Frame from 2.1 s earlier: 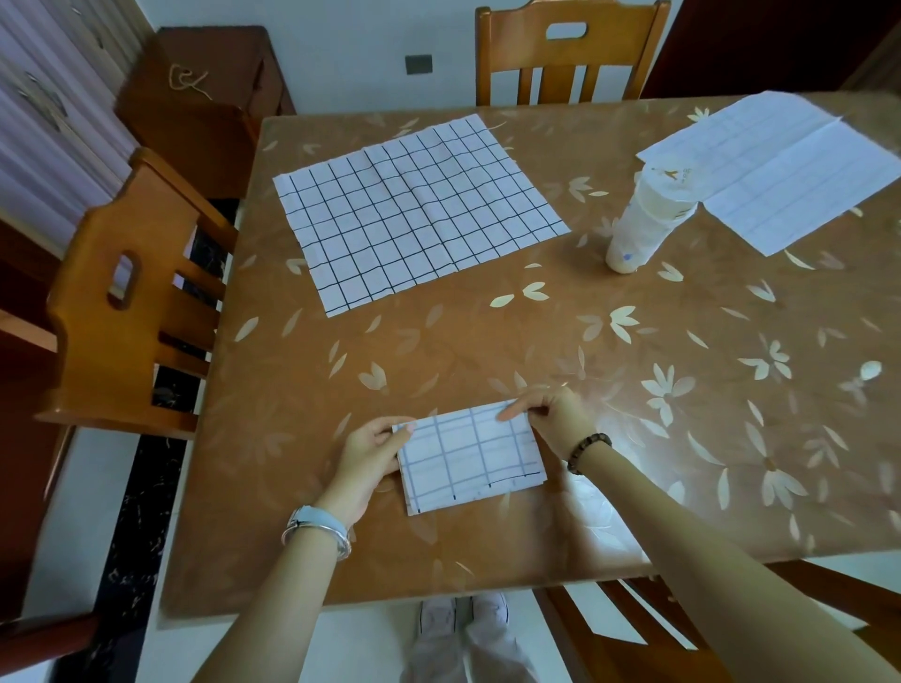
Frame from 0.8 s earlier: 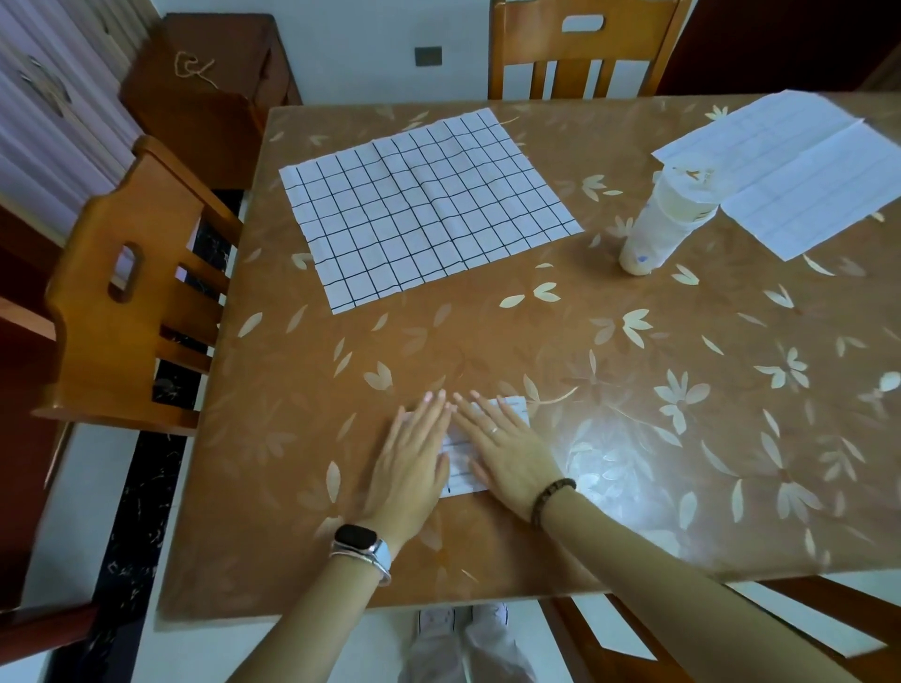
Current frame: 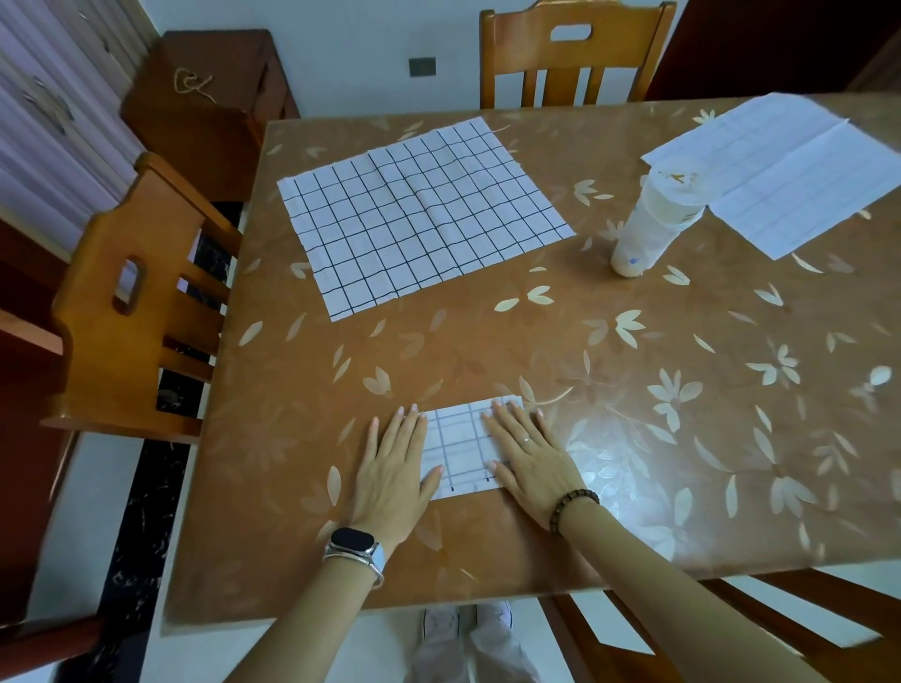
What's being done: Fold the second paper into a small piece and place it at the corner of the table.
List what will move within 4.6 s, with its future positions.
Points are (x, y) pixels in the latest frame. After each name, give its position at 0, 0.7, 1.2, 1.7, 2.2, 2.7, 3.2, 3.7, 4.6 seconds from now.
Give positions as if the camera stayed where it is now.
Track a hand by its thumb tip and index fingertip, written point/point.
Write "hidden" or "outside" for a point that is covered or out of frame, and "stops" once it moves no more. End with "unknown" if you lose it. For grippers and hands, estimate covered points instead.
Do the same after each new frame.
small folded grid paper: (463, 446) (477, 492) (476, 480) (494, 466) (584, 477) outside outside outside outside
left hand: (437, 463)/(417, 424) (469, 449)/(454, 445) (465, 444)/(463, 455) (457, 438)/(460, 434) (548, 447)/(545, 434) outside outside outside outside
right hand: (492, 456)/(489, 413) (539, 495)/(532, 495) (518, 489)/(519, 489) (518, 459)/(513, 457) (629, 487)/(619, 480) outside outside outside outside

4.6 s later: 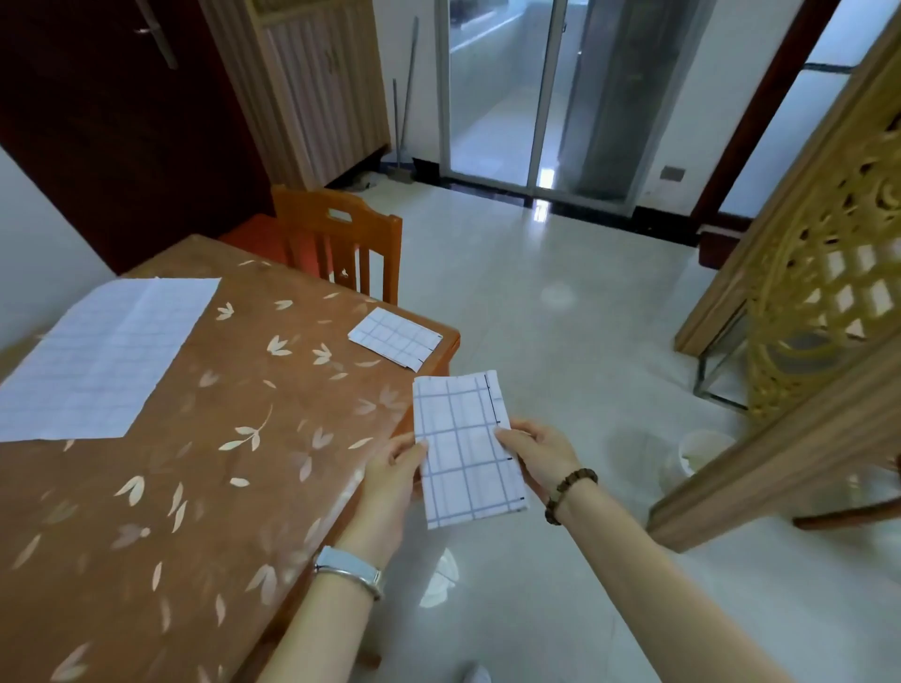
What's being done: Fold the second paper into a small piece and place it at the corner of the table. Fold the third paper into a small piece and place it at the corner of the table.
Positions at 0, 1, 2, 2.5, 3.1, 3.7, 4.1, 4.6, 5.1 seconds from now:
small folded grid paper: (466, 448) (410, 398) (358, 371) (363, 372) (357, 375) (357, 375) (357, 375) (357, 375) hidden
left hand: (424, 444)/(435, 443) (380, 420)/(389, 412) (334, 394)/(330, 384) (338, 399)/(331, 391) (281, 377)/(282, 374) (190, 478)/(179, 463) outside outside unknown
right hand: (495, 435)/(492, 427) (422, 377)/(418, 379) (380, 351)/(370, 346) (383, 350)/(375, 346) (339, 312)/(336, 318) (251, 345)/(242, 365) (166, 479)/(156, 516) outside outside

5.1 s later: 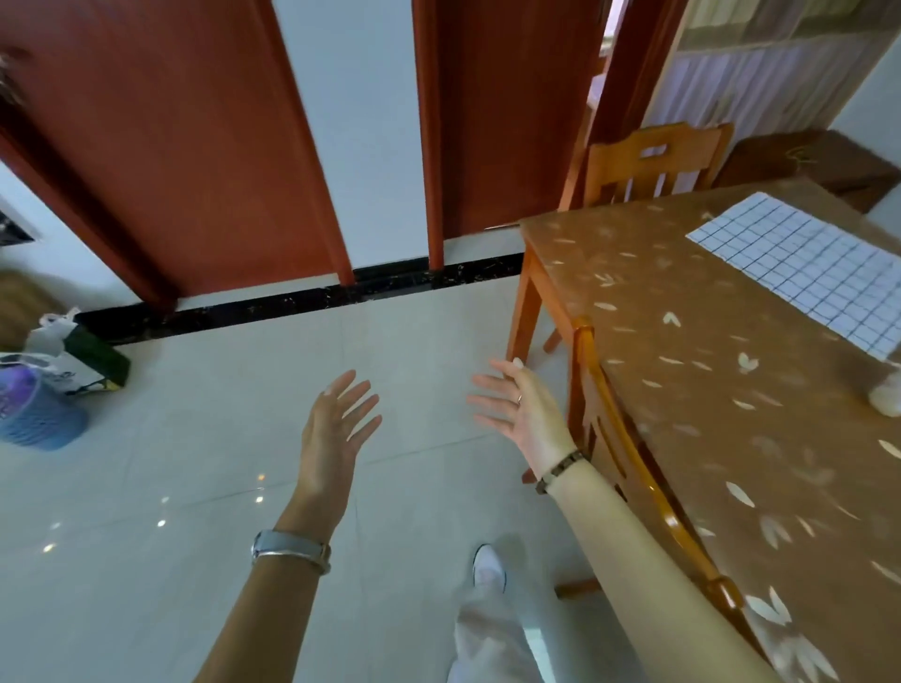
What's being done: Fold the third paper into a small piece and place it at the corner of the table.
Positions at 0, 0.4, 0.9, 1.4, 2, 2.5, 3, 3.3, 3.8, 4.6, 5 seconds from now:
left hand: (330, 389)/(354, 374) (319, 306)/(338, 296) (334, 233)/(349, 230) (340, 145)/(350, 145) (360, 85)/(375, 88) (408, 51)/(423, 57) (467, 26)/(482, 33) (505, 15)/(519, 24) (557, 7)/(570, 14) outside/(688, 5) (737, 6)/(750, 13)
right hand: (513, 362)/(489, 365) (492, 277)/(471, 281) (491, 222)/(474, 227) (479, 146)/(465, 154) (483, 95)/(474, 104) (517, 66)/(507, 75) (567, 46)/(557, 56) (590, 45)/(581, 53) (621, 35)/(615, 41) (734, 24)/(730, 34) (783, 39)/(781, 43)

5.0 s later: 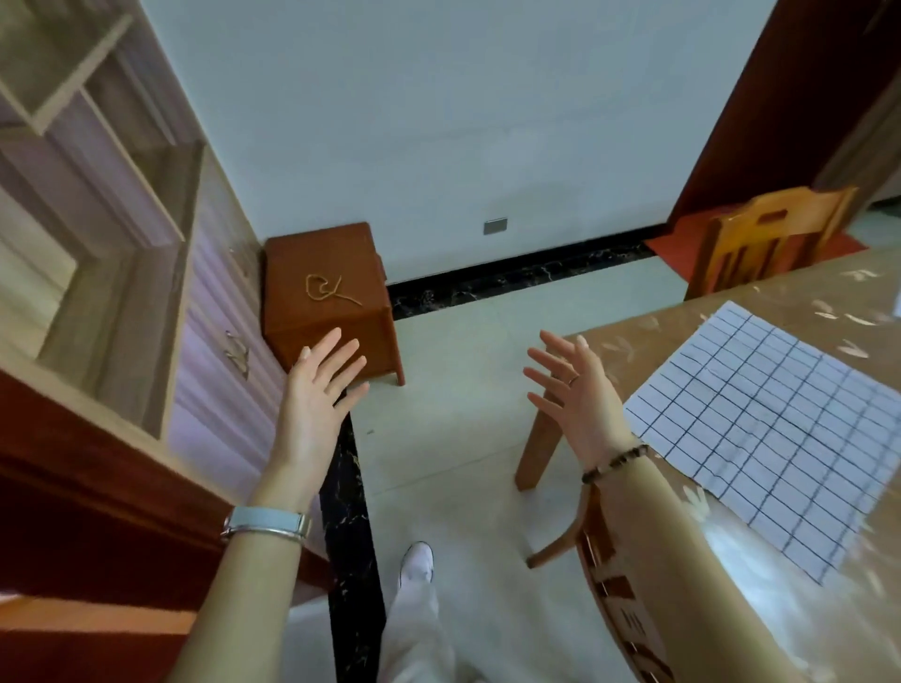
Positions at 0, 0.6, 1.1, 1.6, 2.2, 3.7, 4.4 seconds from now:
left hand: (308, 347)/(343, 329) (362, 199)/(389, 200) (389, 174)/(413, 179) (449, 121)/(468, 128) (569, 114)/(587, 123) (785, 208)/(789, 232) (781, 287)/(787, 295)
right hand: (573, 339)/(538, 334) (545, 236)/(522, 236) (545, 211)/(527, 212) (577, 169)/(562, 169) (669, 181)/(654, 177) (735, 276)/(742, 282) (783, 317)/(786, 330)

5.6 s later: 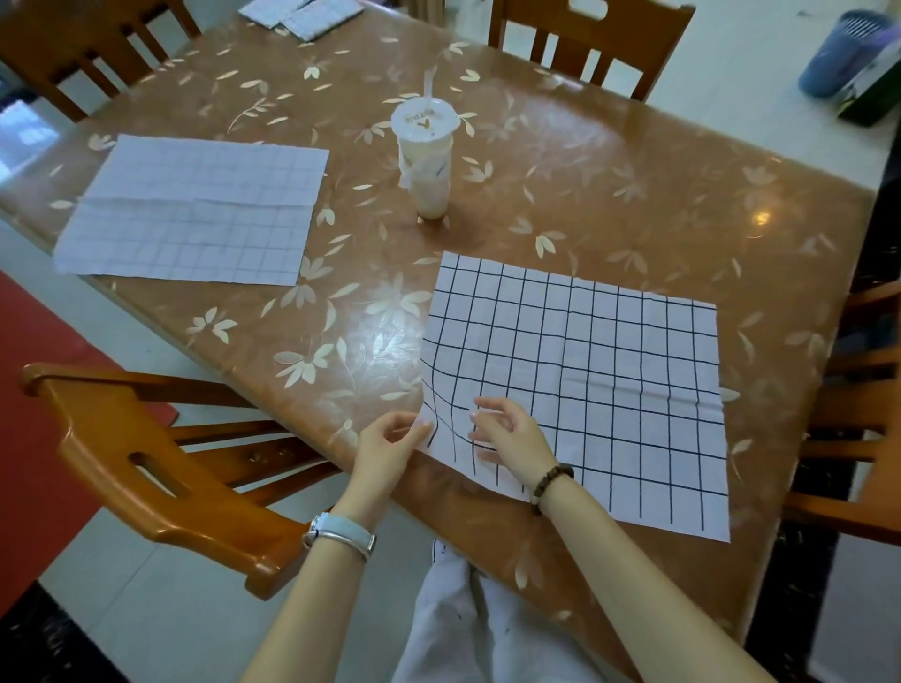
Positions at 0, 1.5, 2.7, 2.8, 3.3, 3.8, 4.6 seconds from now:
white paper with black grid: (566, 383) (616, 412) (581, 405) (581, 406) (581, 413) (580, 421) (585, 407)
left hand: (430, 419)/(432, 423) (556, 378)/(551, 367) (537, 365)/(535, 349) (549, 370)/(553, 343) (550, 372)/(535, 337) (585, 327)/(576, 302) (536, 345)/(534, 330)
right hand: (474, 411)/(474, 401) (722, 414)/(713, 418) (624, 393)/(618, 365) (600, 385)/(594, 356) (621, 373)/(635, 351) (603, 326)/(608, 297) (697, 370)/(695, 360)

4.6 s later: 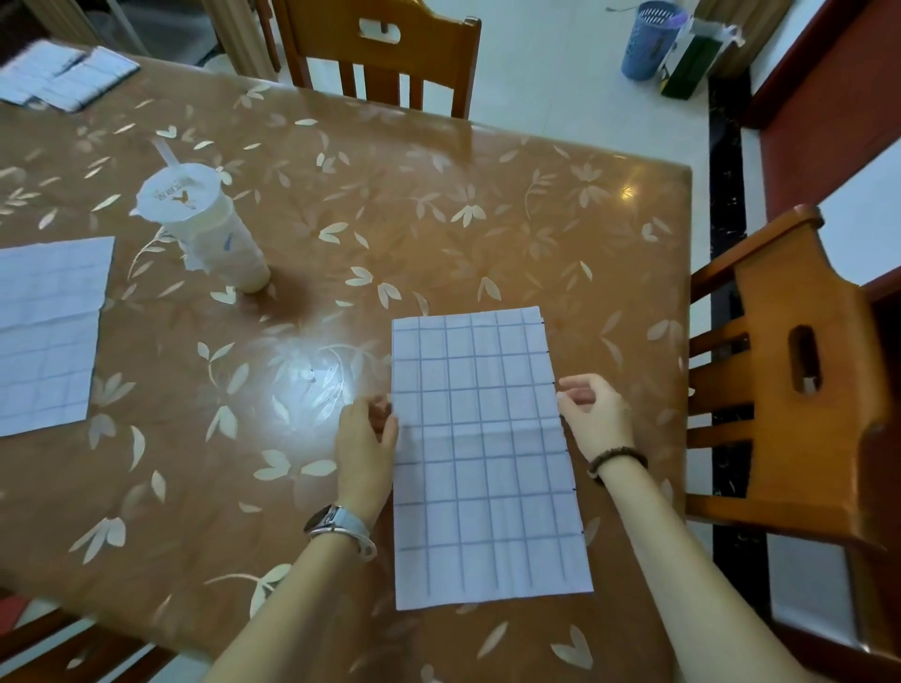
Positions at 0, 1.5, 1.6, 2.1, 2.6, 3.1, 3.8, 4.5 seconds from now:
white paper with black grid: (483, 448) (468, 456) (466, 454) (461, 381) (438, 356) (431, 425) stops
left hand: (390, 415)/(385, 397) (379, 442)/(371, 432) (379, 438)/(364, 422) (354, 355)/(347, 325) (332, 379)/(321, 357) (330, 477)/(318, 470) (360, 458)/(355, 426) (411, 416)/(376, 373)
right hand: (566, 395)/(561, 384) (542, 434)/(544, 433) (542, 430)/(542, 429) (564, 344)/(570, 334) (538, 382)/(541, 369) (541, 463)/(524, 458) (511, 418)/(507, 397) (452, 403)/(470, 359)

